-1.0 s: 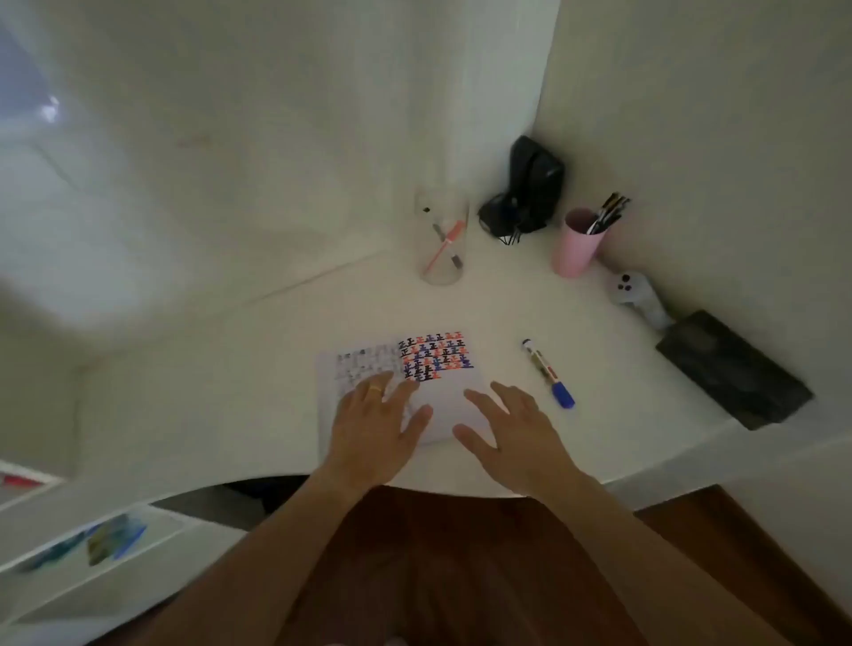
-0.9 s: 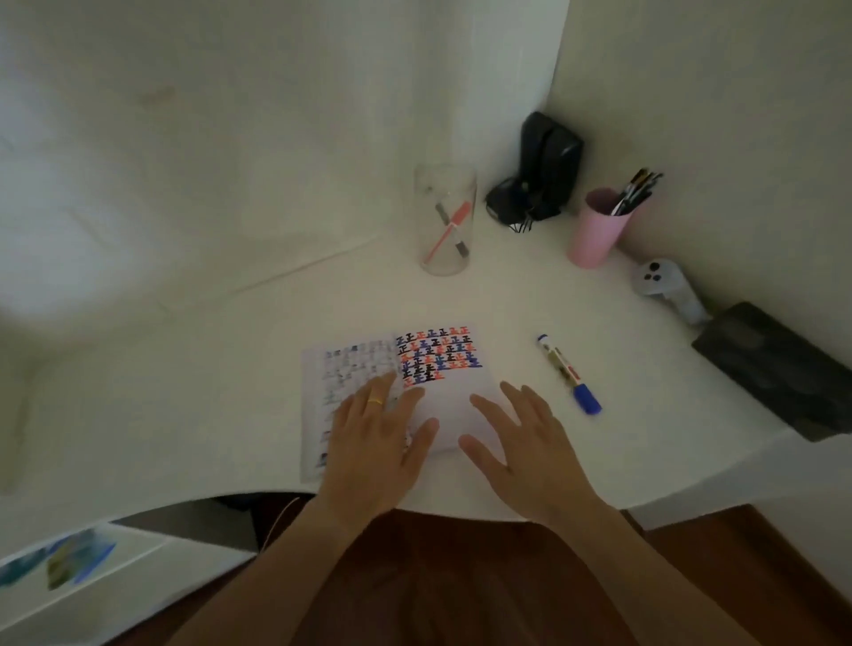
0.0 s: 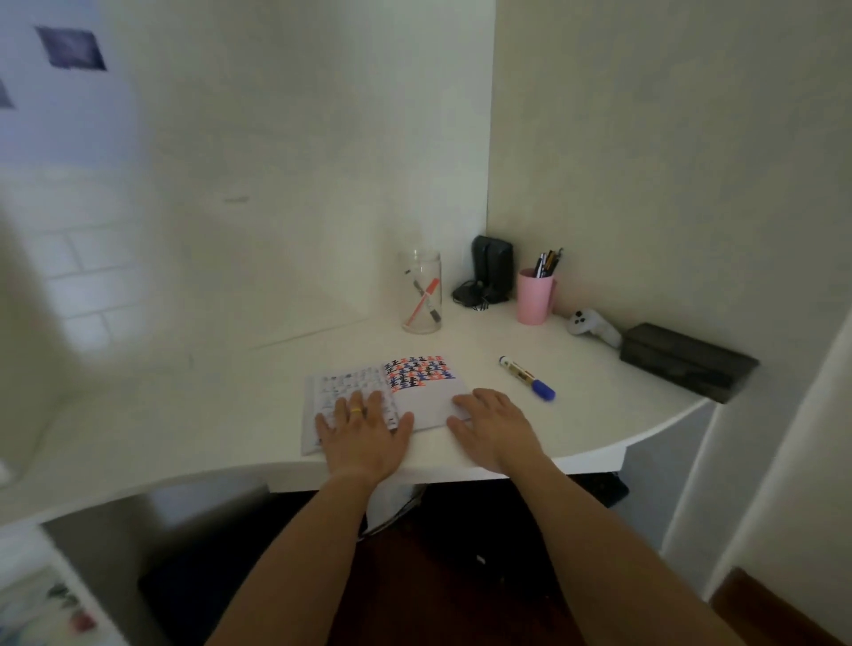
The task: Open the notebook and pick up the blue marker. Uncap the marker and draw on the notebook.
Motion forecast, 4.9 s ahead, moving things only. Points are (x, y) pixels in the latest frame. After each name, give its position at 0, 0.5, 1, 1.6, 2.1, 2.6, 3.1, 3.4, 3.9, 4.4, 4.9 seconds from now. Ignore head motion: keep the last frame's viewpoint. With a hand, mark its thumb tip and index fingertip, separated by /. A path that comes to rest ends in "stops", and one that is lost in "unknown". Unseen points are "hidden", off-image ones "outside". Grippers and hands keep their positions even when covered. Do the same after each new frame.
blue whiteboard marker: (526, 377) (526, 377) (486, 358) (438, 329) (436, 327) (476, 321) (464, 346) (462, 357) stops
blue marker cap: (543, 390) (543, 390) (482, 368) (412, 343) (412, 338) (391, 327) (390, 348) stops
left hand: (408, 412)/(375, 392) (403, 393)/(393, 379) (410, 364)/(405, 358) (411, 339)/(410, 338) (413, 337)/(406, 352) (400, 328)/(391, 342) (403, 369)/(397, 358) stops
right hand: (454, 417)/(459, 399) (462, 400)/(462, 382) (488, 359)/(471, 341) (429, 323)/(429, 327) (420, 324)/(416, 338) (460, 313)/(452, 322) (434, 354)/(435, 355) (434, 366)/(434, 368) stops

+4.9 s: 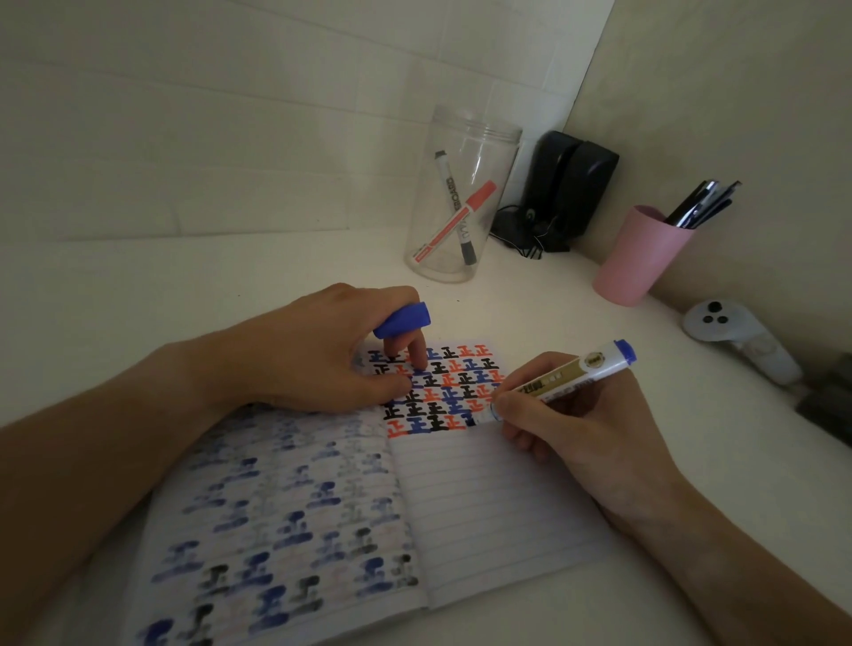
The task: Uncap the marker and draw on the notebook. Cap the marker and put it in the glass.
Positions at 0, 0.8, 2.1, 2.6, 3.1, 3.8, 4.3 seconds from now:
blue whiteboard marker: (558, 380) (590, 250) (512, 284) (509, 294) (466, 324) (539, 121) (483, 122)
blue marker cap: (403, 320) (408, 309) (424, 282) (436, 291) (435, 261) (598, 113) (510, 69)
left hand: (423, 384)/(409, 349) (415, 378)/(421, 348) (426, 300)/(425, 289) (432, 300)/(434, 305) (430, 289)/(438, 262) (374, 266)/(375, 243) (366, 265)/(365, 243)
right hand: (496, 401)/(500, 404) (528, 253)/(524, 263) (506, 296)/(483, 282) (505, 306)/(484, 291) (454, 348)/(460, 320) (542, 156)/(552, 122) (498, 101)/(513, 66)

